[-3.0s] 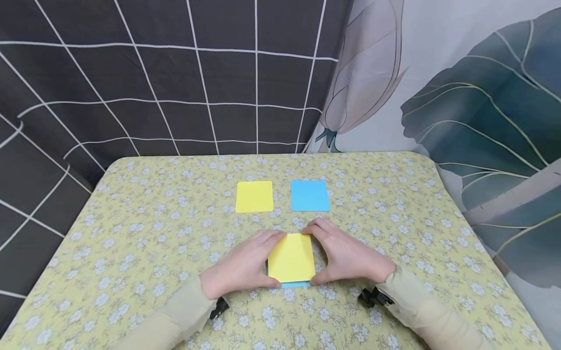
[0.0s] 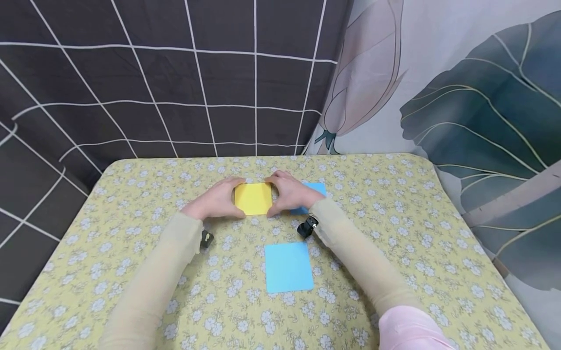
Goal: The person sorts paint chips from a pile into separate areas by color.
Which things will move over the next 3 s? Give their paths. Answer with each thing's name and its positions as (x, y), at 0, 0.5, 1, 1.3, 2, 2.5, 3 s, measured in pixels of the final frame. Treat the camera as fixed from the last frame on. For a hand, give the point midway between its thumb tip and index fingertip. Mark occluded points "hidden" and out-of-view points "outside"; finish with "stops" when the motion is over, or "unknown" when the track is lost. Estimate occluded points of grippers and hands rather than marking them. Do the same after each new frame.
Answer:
blue square paint chip: (288, 266) (288, 266) (288, 266) (287, 269) (285, 268) (297, 228) (312, 189)
left hand: (248, 198) (265, 214) (280, 259) (283, 267) (283, 267) (290, 225) (303, 185)
right hand: (268, 197) (278, 205) (300, 244) (304, 264) (305, 266) (315, 225) (329, 186)

